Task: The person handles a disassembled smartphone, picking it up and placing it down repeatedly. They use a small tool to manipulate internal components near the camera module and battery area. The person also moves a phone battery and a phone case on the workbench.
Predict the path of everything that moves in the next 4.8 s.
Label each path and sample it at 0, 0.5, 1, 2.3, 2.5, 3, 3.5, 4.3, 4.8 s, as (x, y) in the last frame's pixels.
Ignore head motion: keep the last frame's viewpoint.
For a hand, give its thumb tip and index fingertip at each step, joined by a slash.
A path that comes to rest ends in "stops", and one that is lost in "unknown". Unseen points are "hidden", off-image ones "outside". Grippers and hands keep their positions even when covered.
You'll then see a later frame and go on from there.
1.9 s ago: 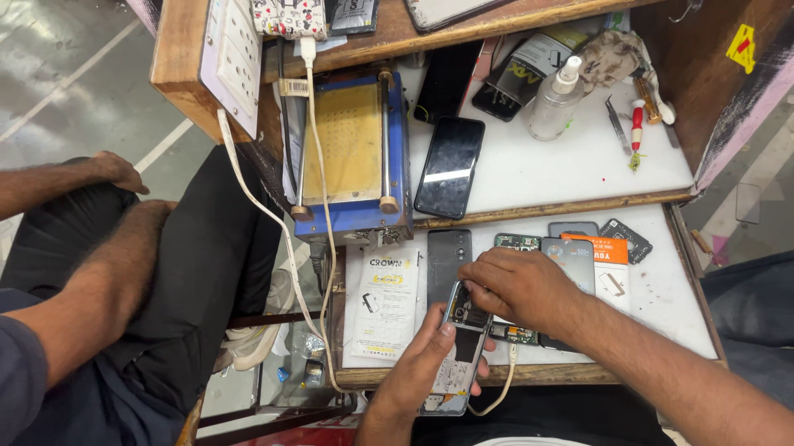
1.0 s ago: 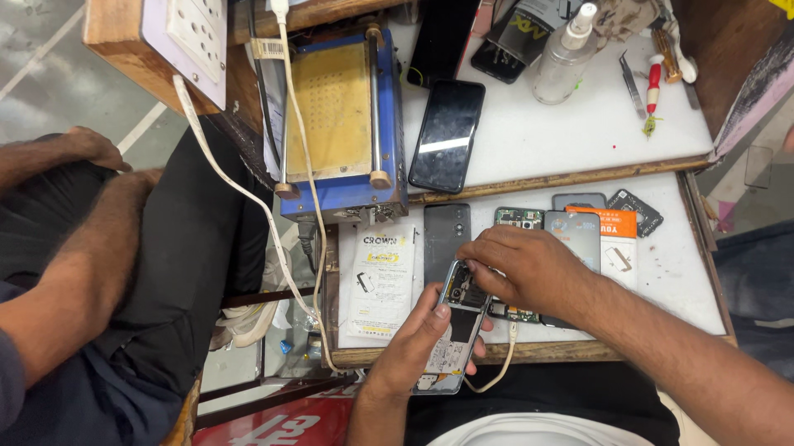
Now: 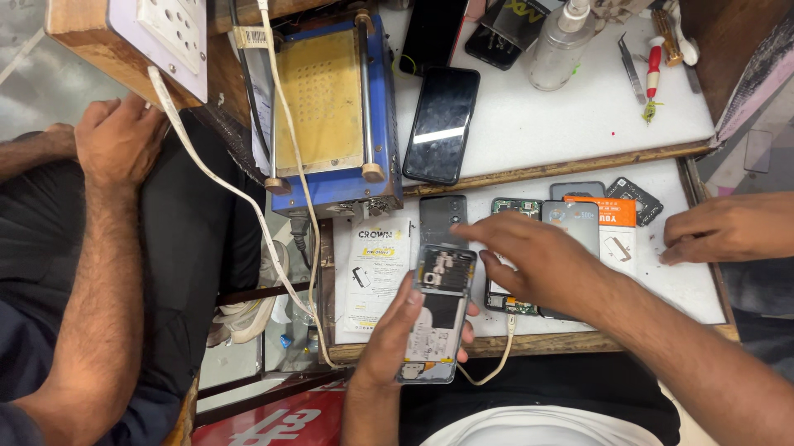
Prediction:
opened smartphone with exposed internals and light blue frame: (437, 315) (436, 317) (434, 319) (461, 307) (461, 305) (440, 310) (452, 307) (447, 312) (433, 317)
left hand: (416, 290)/(447, 271) (411, 294)/(444, 266) (414, 299)/(440, 271) (472, 324)/(453, 289) (470, 324)/(451, 287) (436, 313)/(443, 280) (460, 328)/(451, 292) (454, 334)/(450, 298) (415, 318)/(435, 288)
right hand: (490, 263)/(465, 235) (488, 265)/(487, 250) (486, 260)/(486, 245) (481, 260)/(485, 255) (478, 255)/(484, 253) (480, 257)/(479, 241) (484, 260)/(479, 252) (487, 270)/(482, 257) (477, 266)/(471, 254)

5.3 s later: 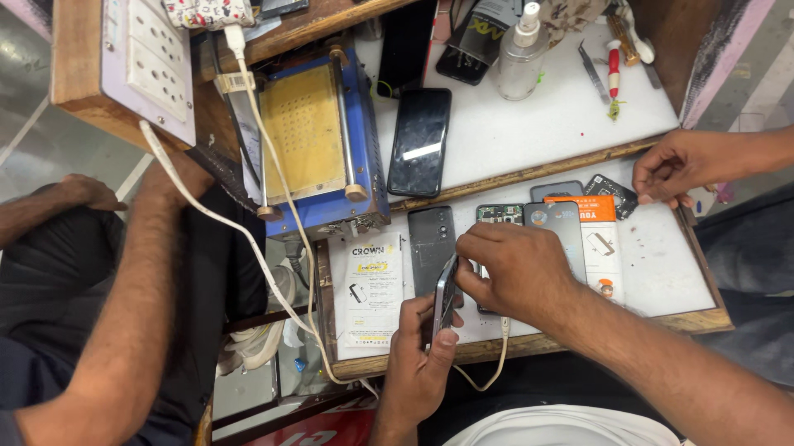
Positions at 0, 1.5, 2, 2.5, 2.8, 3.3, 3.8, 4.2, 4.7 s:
opened smartphone with exposed internals and light blue frame: (443, 312) (388, 309) (392, 311) (397, 315) (393, 319) (394, 320) (404, 321) (396, 325) (381, 314)
left hand: (449, 331)/(443, 298) (347, 323)/(402, 273) (356, 333)/(405, 277) (361, 338)/(422, 282) (357, 343)/(413, 286) (360, 346)/(417, 287) (391, 355)/(400, 285) (388, 362)/(384, 292) (342, 336)/(395, 280)
right hand: (460, 265)/(467, 257) (472, 347)/(458, 324) (472, 339)/(466, 325) (476, 340)/(469, 320) (476, 344)/(465, 321) (482, 342)/(468, 322) (479, 338)/(475, 324) (468, 329)/(471, 322) (473, 331)/(468, 316)

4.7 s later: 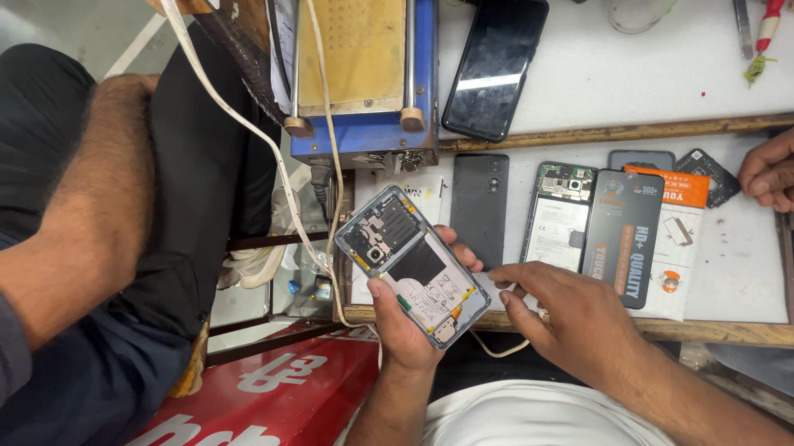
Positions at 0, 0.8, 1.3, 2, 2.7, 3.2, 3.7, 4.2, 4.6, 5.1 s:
opened smartphone with exposed internals and light blue frame: (412, 268) (431, 277) (432, 280) (437, 283) (438, 279) (438, 274) (447, 275) (421, 278) (419, 271) (432, 277)
left hand: (368, 285)/(431, 232) (398, 305)/(449, 239) (397, 308)/(453, 245) (402, 308)/(454, 246) (407, 306)/(442, 241) (404, 297)/(444, 237) (432, 310)/(442, 234) (407, 317)/(410, 238) (376, 291)/(443, 238) (391, 301)/(461, 246)
right hand: (508, 301)/(503, 284) (499, 292)/(496, 277) (501, 296)/(498, 278) (502, 295)/(502, 280) (505, 300)/(501, 279) (508, 300)/(501, 277) (507, 296)/(506, 283) (519, 305)/(527, 301) (515, 316)/(502, 289) (509, 313)/(501, 288)

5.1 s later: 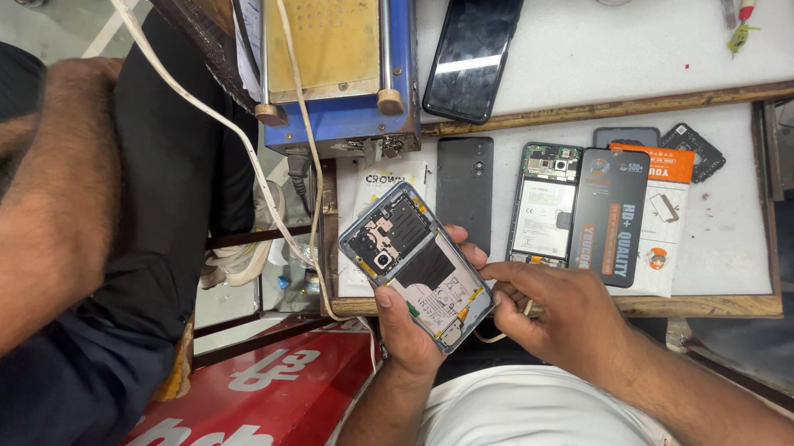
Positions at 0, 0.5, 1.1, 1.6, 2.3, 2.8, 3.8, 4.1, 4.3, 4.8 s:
opened smartphone with exposed internals and light blue frame: (417, 266) (422, 269) (430, 263) (421, 260) (423, 266) (423, 265) (405, 253) (415, 258) stops
left hand: (375, 292)/(446, 232) (384, 293)/(438, 229) (390, 287)/(442, 223) (378, 282)/(448, 226) (384, 294)/(448, 231) (385, 293)/(448, 229) (367, 288)/(429, 220) (385, 295)/(429, 220) (401, 298)/(423, 219) (397, 303)/(416, 222)
right hand: (497, 299)/(488, 273) (502, 303)/(493, 275) (506, 294)/(500, 271) (512, 298)/(496, 270) (503, 298)/(496, 278) (505, 297)/(498, 275) (512, 293)/(497, 268) (505, 292)/(497, 274) (499, 287)/(494, 270) (498, 283)/(508, 281)

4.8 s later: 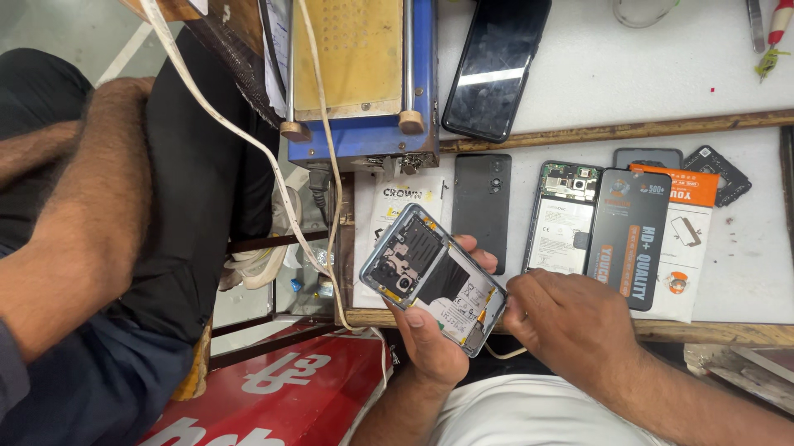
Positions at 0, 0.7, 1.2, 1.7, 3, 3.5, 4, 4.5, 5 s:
opened smartphone with exposed internals and light blue frame: (433, 280) (431, 274) (436, 278) (440, 276) (449, 274) (451, 272) (465, 282) (434, 273) (479, 270)
left hand: (412, 320)/(432, 238) (386, 293)/(459, 242) (394, 305)/(454, 241) (398, 297)/(455, 236) (408, 291)/(469, 240) (413, 289)/(465, 234) (459, 323)/(447, 241) (407, 304)/(437, 237) (431, 272)/(496, 230)
right hand: (512, 301)/(523, 300) (516, 320)/(509, 299) (521, 324)/(516, 302) (525, 325)/(520, 308) (533, 331)/(528, 313) (533, 314)/(524, 301) (521, 302)/(529, 301) (534, 353)/(539, 345) (536, 314)/(523, 280)

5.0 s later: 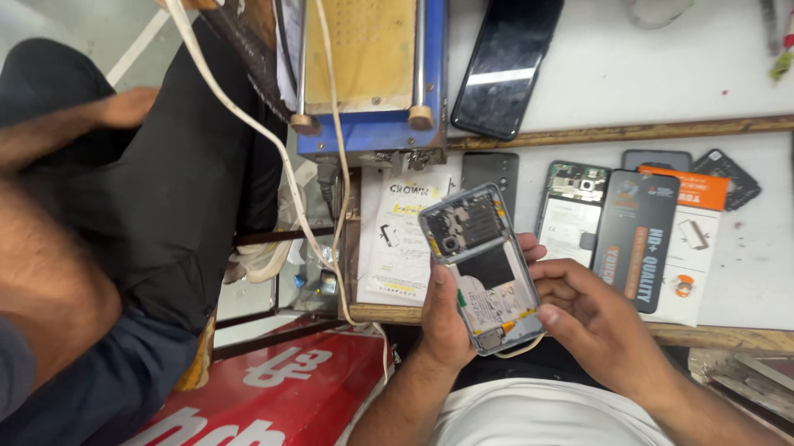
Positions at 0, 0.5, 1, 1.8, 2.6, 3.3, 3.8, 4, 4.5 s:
opened smartphone with exposed internals and light blue frame: (484, 269) (548, 253) (618, 270) (615, 286) (604, 302) (590, 322) (600, 326) (602, 328) (587, 329)
left hand: (436, 269)/(502, 230) (518, 284)/(526, 248) (530, 303)/(552, 287) (544, 295)/(549, 283) (545, 280)/(546, 259) (537, 292)/(535, 246) (533, 271)/(526, 257) (538, 278)/(544, 244) (536, 300)/(543, 252)
right hand: (539, 314)/(527, 280) (574, 280)/(565, 253) (643, 253)/(582, 222) (632, 273)/(620, 211) (619, 287)/(617, 215) (593, 310)/(578, 240) (600, 308)/(572, 235) (598, 307)/(570, 235) (579, 312)/(557, 239)

